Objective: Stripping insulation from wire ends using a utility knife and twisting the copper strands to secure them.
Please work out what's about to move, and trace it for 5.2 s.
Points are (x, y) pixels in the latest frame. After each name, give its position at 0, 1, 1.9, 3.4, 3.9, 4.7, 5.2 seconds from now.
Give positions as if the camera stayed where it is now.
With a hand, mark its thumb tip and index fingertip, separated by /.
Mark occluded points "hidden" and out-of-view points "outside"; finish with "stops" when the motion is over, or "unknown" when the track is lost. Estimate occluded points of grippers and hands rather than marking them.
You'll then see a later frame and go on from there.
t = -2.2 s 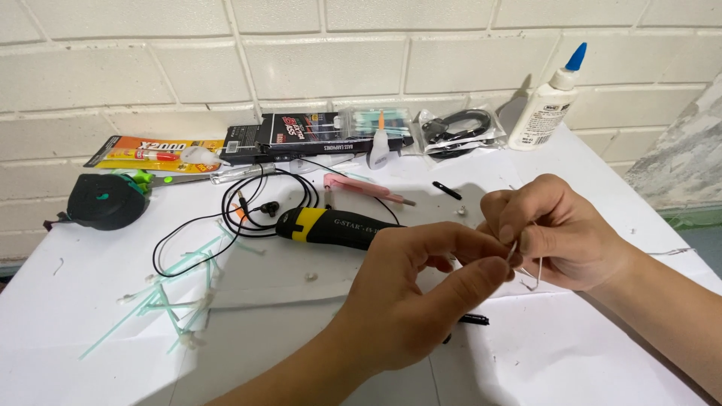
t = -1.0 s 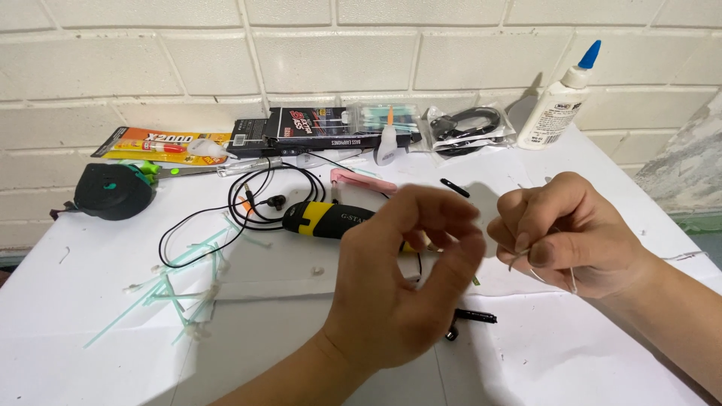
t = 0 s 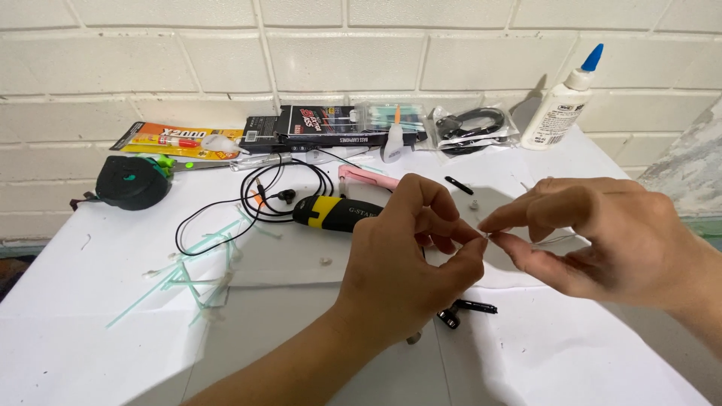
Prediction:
thin white wire: (530, 240) (505, 251) (502, 270) (506, 272) (507, 276) (550, 283) (553, 282)
left hand: (476, 251)/(450, 217) (471, 255)/(450, 223) (473, 257)/(453, 224) (473, 248)/(457, 231) (467, 251)/(464, 232) (498, 263)/(487, 237) (490, 260)/(497, 253)
right hand: (509, 254)/(546, 235) (495, 253)/(539, 224) (497, 254)/(517, 206) (491, 248)/(485, 240) (493, 257)/(478, 234) (508, 254)/(511, 247) (528, 270)/(539, 265)

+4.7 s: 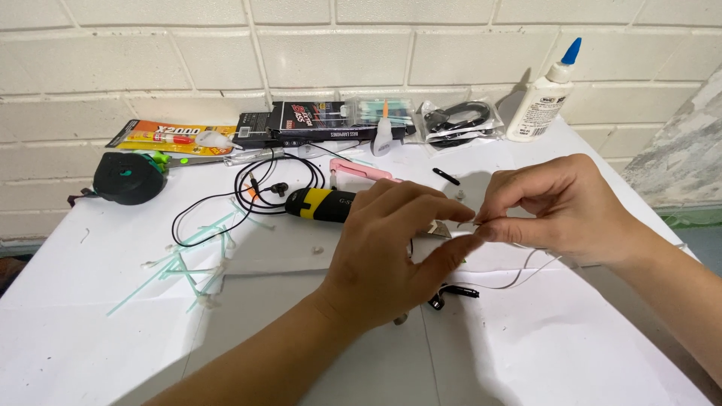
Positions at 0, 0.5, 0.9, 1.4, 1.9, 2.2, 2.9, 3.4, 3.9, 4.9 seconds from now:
thin white wire: (525, 262) (527, 260) (548, 263) (564, 279) (570, 277) (570, 279) (567, 279) (565, 273) (579, 263) (547, 266)
black and yellow utility knife: (333, 205) (333, 205) (333, 205) (366, 218) (392, 240) (395, 240) (393, 246) (391, 249) (390, 248) (372, 221)
left hand: (476, 243)/(466, 219) (469, 241)/(475, 234) (450, 238)/(446, 220) (413, 230)/(418, 202) (452, 267)/(461, 258) (458, 268)/(475, 259) (463, 268)/(472, 265) (473, 267)/(455, 270) (463, 270)/(475, 259) (510, 244)/(505, 242)
right hand: (489, 238)/(491, 230) (506, 251)/(515, 245) (512, 253)/(509, 251) (521, 281)/(511, 281) (514, 272)/(502, 269) (511, 272)/(500, 267) (516, 267)/(507, 269) (521, 263)/(519, 270) (543, 242)/(538, 248) (526, 236)/(529, 233)

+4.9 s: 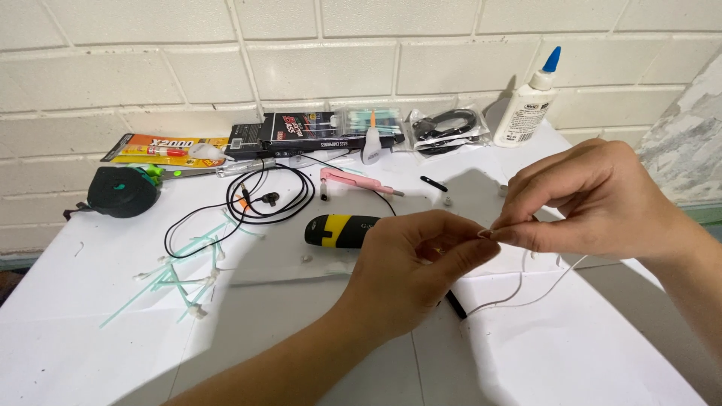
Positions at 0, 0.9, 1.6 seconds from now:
thin white wire: (527, 271) (550, 246) (524, 267)
left hand: (489, 250)/(487, 248) (499, 308)/(471, 268) (456, 227)/(457, 228)
right hand: (507, 242)/(509, 239) (532, 210)/(527, 205) (487, 237)/(482, 236)

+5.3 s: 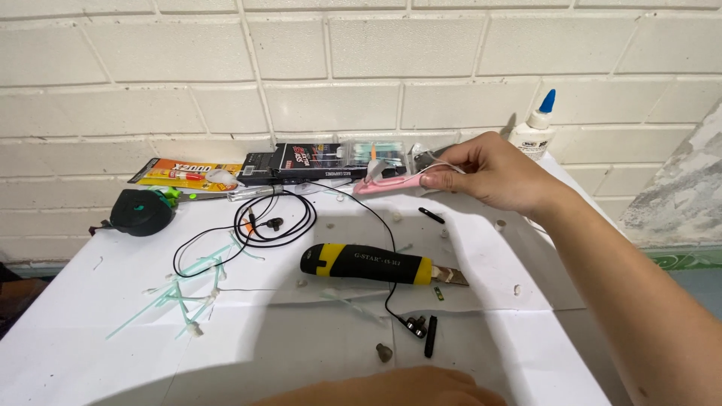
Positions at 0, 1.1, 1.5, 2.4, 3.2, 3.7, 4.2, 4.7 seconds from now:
thin white wire: (434, 167) (425, 209) (426, 181) (450, 201) (438, 202) (430, 201) (442, 203) (447, 200)
pink pen-shaped tool: (393, 183) (398, 227) (386, 187) (377, 212) (366, 224) (394, 174) hidden hidden
left hand: outside outside/(545, 403) (383, 201)/(379, 198) (450, 294)/(454, 225) (377, 241)/(375, 217) (395, 183)/(405, 179) (411, 211)/(406, 214) (408, 202)/(410, 212)
right hand: (425, 181)/(425, 187) (414, 224)/(419, 230) (415, 195)/(411, 192) (445, 219)/(456, 221) (441, 216)/(451, 219) (431, 218)/(433, 217) (438, 215)/(433, 210) (443, 212)/(437, 180)

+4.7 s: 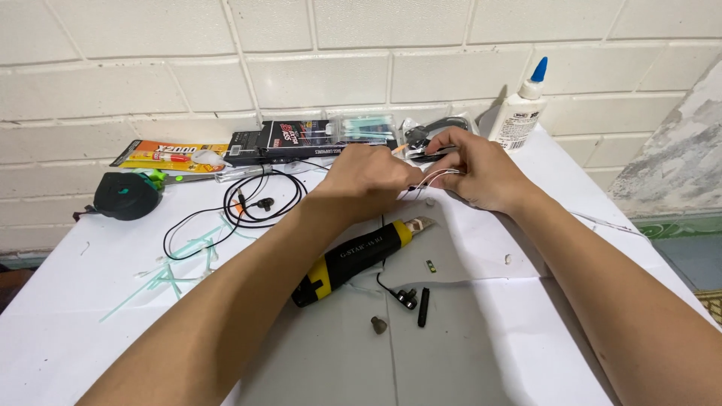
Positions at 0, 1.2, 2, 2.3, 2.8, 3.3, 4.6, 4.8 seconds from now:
left hand: (399, 178)/(401, 188) (404, 175)/(394, 185) (407, 172)/(401, 179) (404, 176)/(396, 179) (406, 174)/(397, 179) (393, 168)/(381, 178) (401, 170)/(395, 179) (398, 170)/(392, 181)
right hand: (434, 187)/(428, 155) (435, 187)/(425, 161) (436, 188)/(427, 163) (436, 187)/(427, 164) (436, 189)/(427, 164) (435, 186)/(427, 166) (432, 189)/(423, 171) (431, 189)/(422, 172)

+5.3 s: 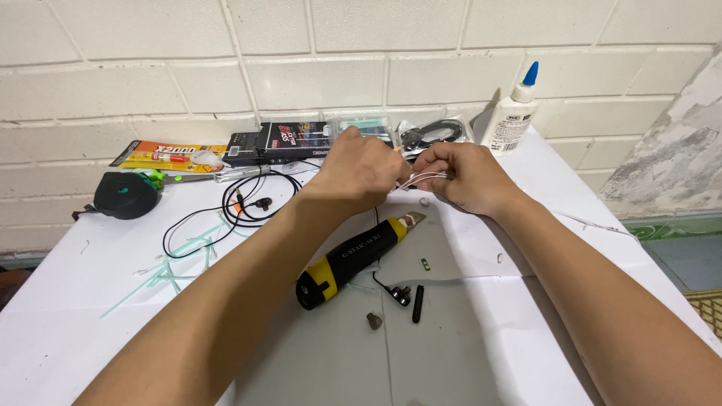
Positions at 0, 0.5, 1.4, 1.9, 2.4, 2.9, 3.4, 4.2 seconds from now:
thin white wire: (424, 177) (425, 177) (428, 178) (421, 181) (395, 202) (428, 154) (431, 115) (404, 149)
black plastic casing strip: hidden hidden hidden (405, 187) (417, 182) (431, 176) stops
left hand: (390, 172)/(392, 185) (391, 172)/(384, 186) (396, 166)/(388, 184) (365, 183)/(364, 187) (371, 190)/(356, 194) (413, 166)/(414, 172) (409, 72)/(408, 87) (384, 27)/(401, 30)
right hand: (426, 189)/(418, 174) (426, 190)/(418, 175) (427, 192)/(419, 176) (427, 191)/(418, 178) (433, 188)/(413, 176) (440, 175)/(425, 143) (432, 178)/(417, 165) (437, 182)/(421, 163)

